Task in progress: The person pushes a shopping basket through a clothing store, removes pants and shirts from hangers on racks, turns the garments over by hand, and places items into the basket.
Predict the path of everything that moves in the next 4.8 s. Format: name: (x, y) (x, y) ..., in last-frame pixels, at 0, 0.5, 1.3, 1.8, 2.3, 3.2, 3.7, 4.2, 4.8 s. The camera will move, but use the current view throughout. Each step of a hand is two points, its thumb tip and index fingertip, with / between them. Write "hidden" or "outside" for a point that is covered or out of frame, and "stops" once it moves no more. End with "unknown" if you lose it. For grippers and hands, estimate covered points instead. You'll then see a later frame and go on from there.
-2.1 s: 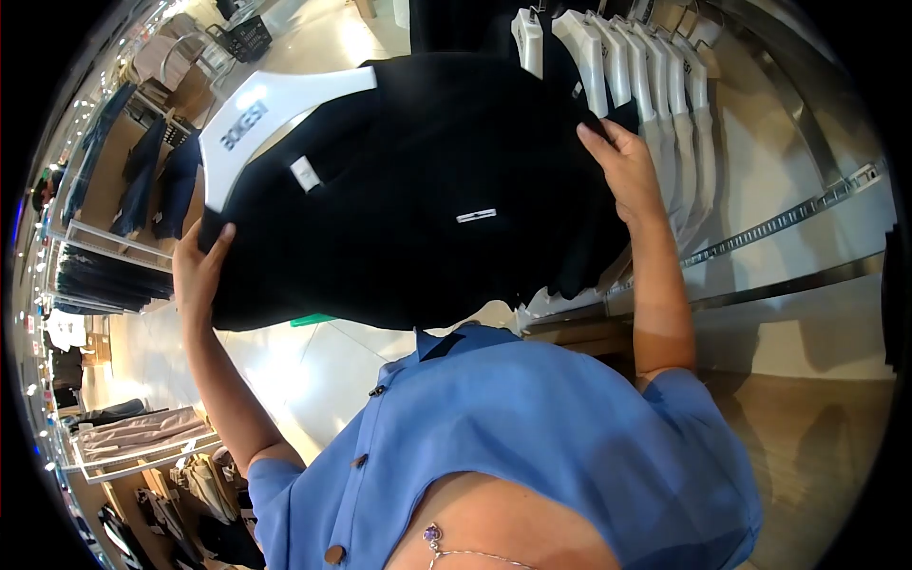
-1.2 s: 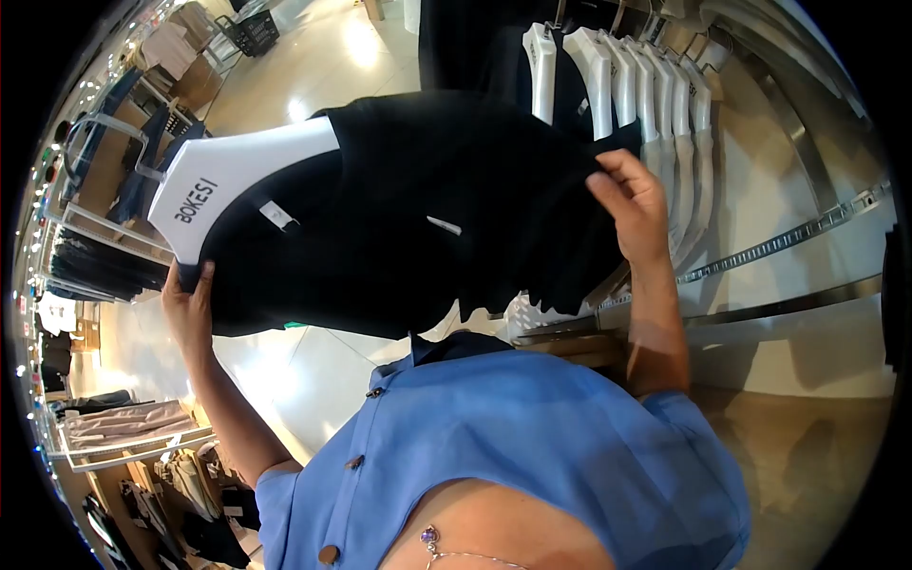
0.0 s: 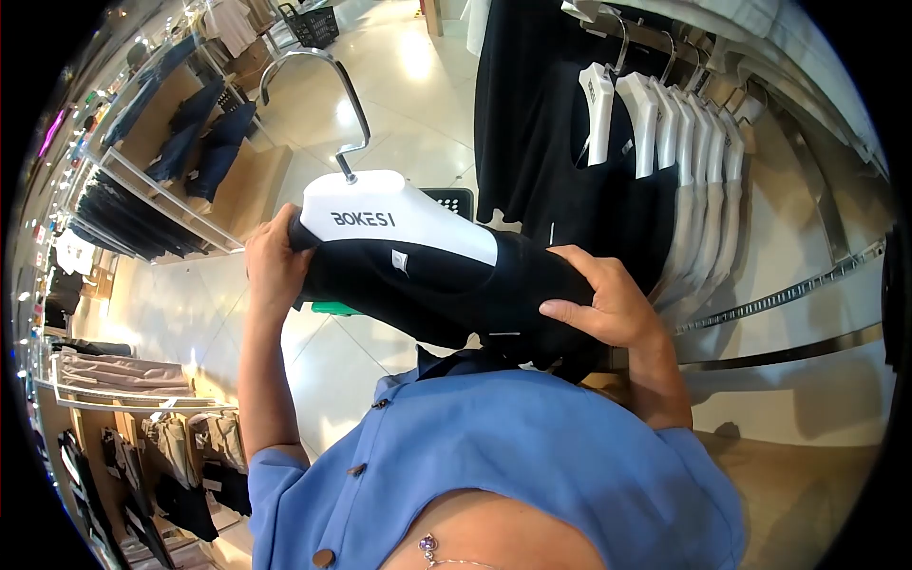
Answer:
black top on white hanger: (442, 285) (471, 233) (497, 221) (545, 216) (570, 192) (594, 195) stops
beige top on white hanger: (731, 214) (731, 214) (731, 214) (731, 214) (731, 214) (731, 214) (731, 214) (710, 249) (722, 245)
left hand: (311, 244)/(301, 220) (415, 209)/(388, 162) (496, 221)/(496, 188) (557, 213)/(548, 184) (608, 143)/(595, 138) (572, 250)/(577, 180) (499, 263)/(511, 253) (465, 280)/(467, 277) (479, 304)/(483, 301)
right hand: (543, 310)/(544, 255) (564, 279)/(574, 231) (569, 194)/(609, 149) (595, 188)/(629, 162) (599, 190)/(633, 166) (595, 223)/(610, 199) (693, 204)/(699, 192) (717, 220)/(718, 214) (730, 213)/(734, 209)

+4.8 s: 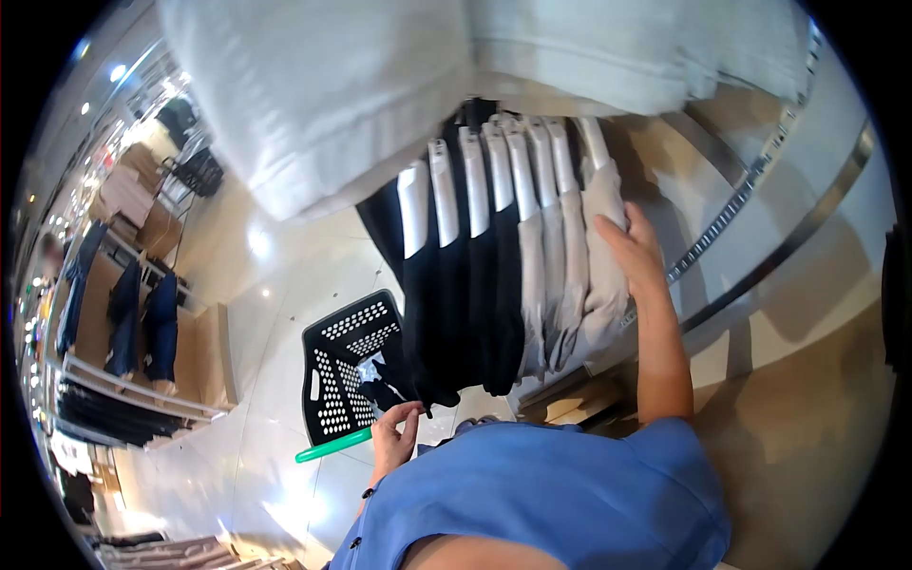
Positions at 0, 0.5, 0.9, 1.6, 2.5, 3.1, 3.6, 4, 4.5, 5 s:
beige top on white hanger: (606, 249) (579, 270) (540, 261) (473, 314) (418, 314) (417, 322) (406, 325) (410, 325) (387, 328) (394, 343)
left hand: (416, 412)/(419, 407) (423, 395)/(429, 384) (490, 380)/(470, 321) (406, 384)/(398, 351) (257, 401)/(258, 358) (252, 370)/(247, 354) (223, 385)/(212, 365) (215, 386)/(207, 372) (246, 370)/(237, 358) (285, 410)/(274, 386)
right hand: (596, 220)/(603, 207) (575, 263)/(581, 221) (444, 367)/(499, 292) (423, 421)/(405, 397) (551, 249)/(544, 250) (542, 231)/(528, 241) (534, 261)/(550, 271) (567, 232)/(566, 221) (588, 218)/(585, 210) (543, 270)/(547, 244)

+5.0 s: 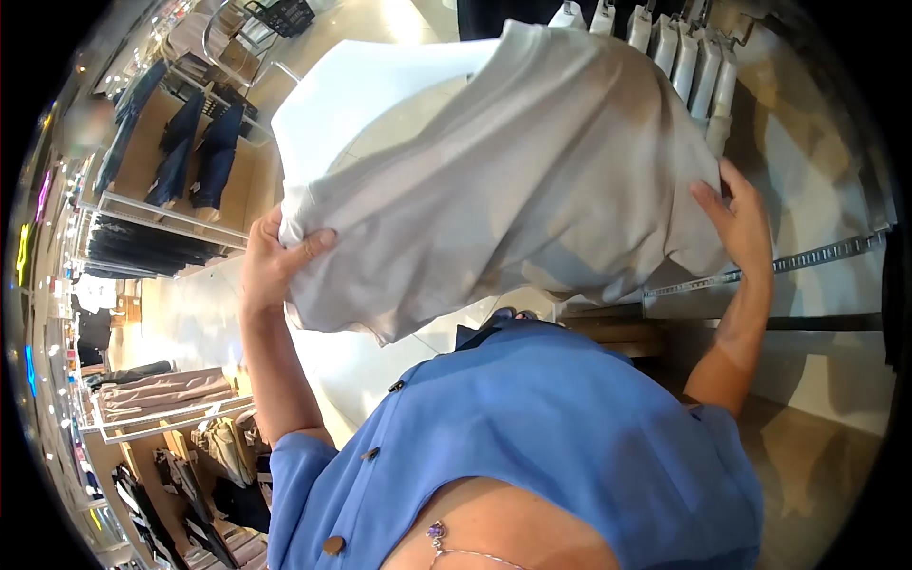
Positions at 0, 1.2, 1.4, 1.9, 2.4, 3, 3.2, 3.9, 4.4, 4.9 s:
beige top on white hanger: (499, 192) (520, 225) (515, 222) (534, 238) (544, 245) (521, 245) (514, 237) (525, 237) (541, 200) (553, 209)
left hand: (331, 241)/(324, 210) (352, 269)/(356, 246) (302, 235)/(316, 240) (415, 230)/(403, 200) (392, 223)/(384, 204) (405, 227)/(387, 205) (384, 231)/(364, 210) (375, 192)/(355, 184) (327, 161)/(317, 160) (342, 209)/(336, 187)
right hand: (691, 184)/(699, 161) (689, 188)/(701, 174) (701, 189)/(712, 170) (678, 205)/(696, 177) (681, 194)/(690, 181) (665, 208)/(677, 174) (673, 198)/(687, 168) (651, 198)/(678, 155) (683, 201)/(678, 173) (704, 231)/(713, 228)

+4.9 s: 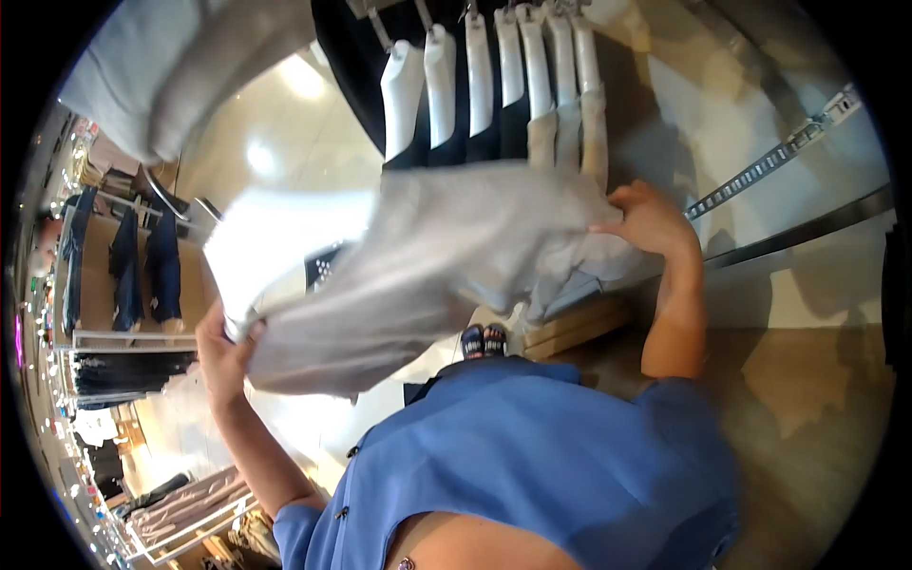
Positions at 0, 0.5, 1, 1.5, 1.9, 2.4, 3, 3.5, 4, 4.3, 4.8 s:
beige top on white hanger: (428, 264) (555, 263) (594, 202) (641, 192) (646, 167) (647, 159) (637, 153) (634, 148) (629, 129) (599, 114) (599, 114)
left hand: (262, 324)/(252, 305) (453, 394)/(462, 306) (631, 199)/(606, 188) (665, 128)/(650, 113) (627, 137)/(631, 128) (545, 288)/(563, 261) (377, 386)/(384, 380) (385, 387)/(392, 382) (398, 374)/(407, 368) (388, 403)/(398, 397) (366, 387)/(334, 352)
right hand: (598, 214)/(609, 206) (667, 160)/(660, 151) (642, 169)/(645, 180) (636, 170)/(666, 131) (644, 121)/(666, 89) (647, 137)/(672, 110) (633, 160)/(658, 139) (626, 159)/(652, 139) (632, 147)/(651, 123) (644, 145)/(645, 129) (582, 174)/(577, 166)

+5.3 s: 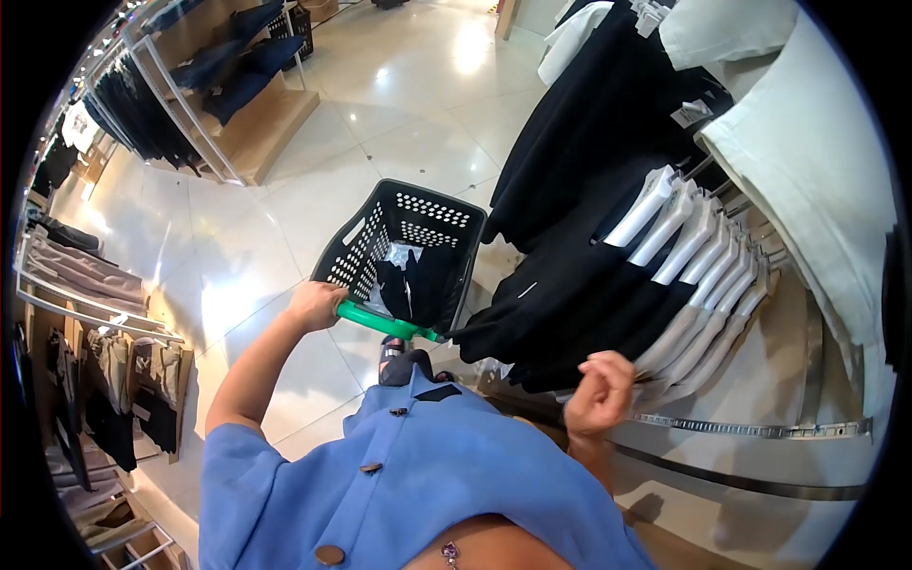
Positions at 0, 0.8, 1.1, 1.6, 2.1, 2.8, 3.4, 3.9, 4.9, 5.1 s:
black shopping basket with green handle: (406, 264) (380, 243) (377, 220) (387, 181) (422, 132) (442, 96) (457, 79) (467, 79) stops
left hand: (339, 308)/(338, 304) (334, 309)/(339, 302) (311, 269)/(309, 261) (318, 187)/(324, 184) (364, 129)/(368, 127) (390, 84)/(393, 80) (411, 58)/(415, 57) (429, 64)/(434, 63) stops
right hand: (596, 365)/(593, 362) (348, 323)/(361, 310) (320, 287)/(338, 281) (319, 205)/(339, 207) (368, 137)/(387, 139) (393, 88)/(409, 93) (419, 63)/(429, 63) (458, 67)/(461, 64) outside outside

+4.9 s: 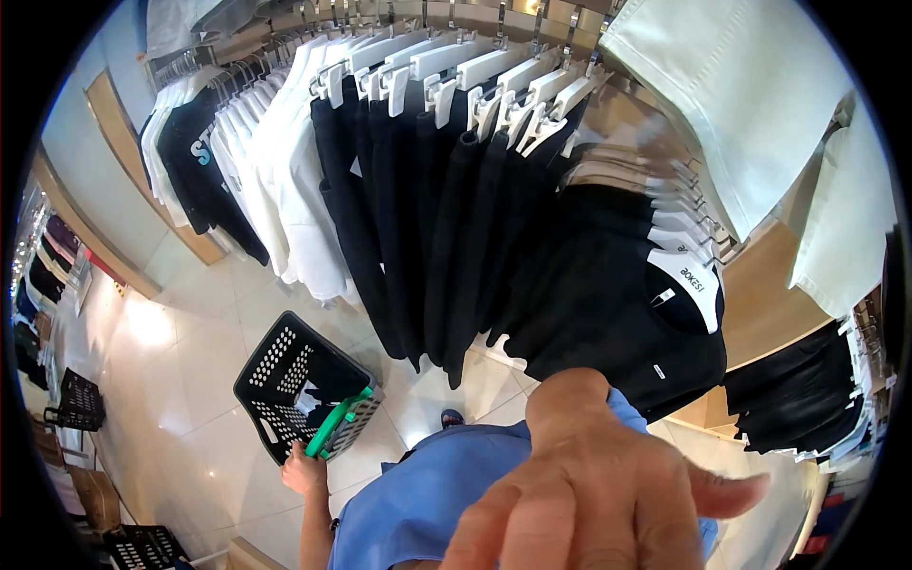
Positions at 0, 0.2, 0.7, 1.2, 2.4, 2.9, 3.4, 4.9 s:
black shopping basket with green handle: (305, 389) (306, 390) (302, 392) (302, 395) (304, 400) (304, 424) (312, 447) (318, 424)
left hand: (310, 458)/(304, 452) (313, 459)/(306, 453) (312, 458)/(305, 452) (311, 459)/(305, 452) (313, 458)/(307, 449) (320, 486)/(319, 484) (313, 544)/(311, 535) (308, 540)/(303, 535)
right hand: (745, 509)/outside (754, 482)/outside (767, 451)/outside (717, 533)/outside (467, 357)/(466, 366) (390, 417)/(396, 414) (387, 451)/(392, 447) (362, 422)/(362, 421)

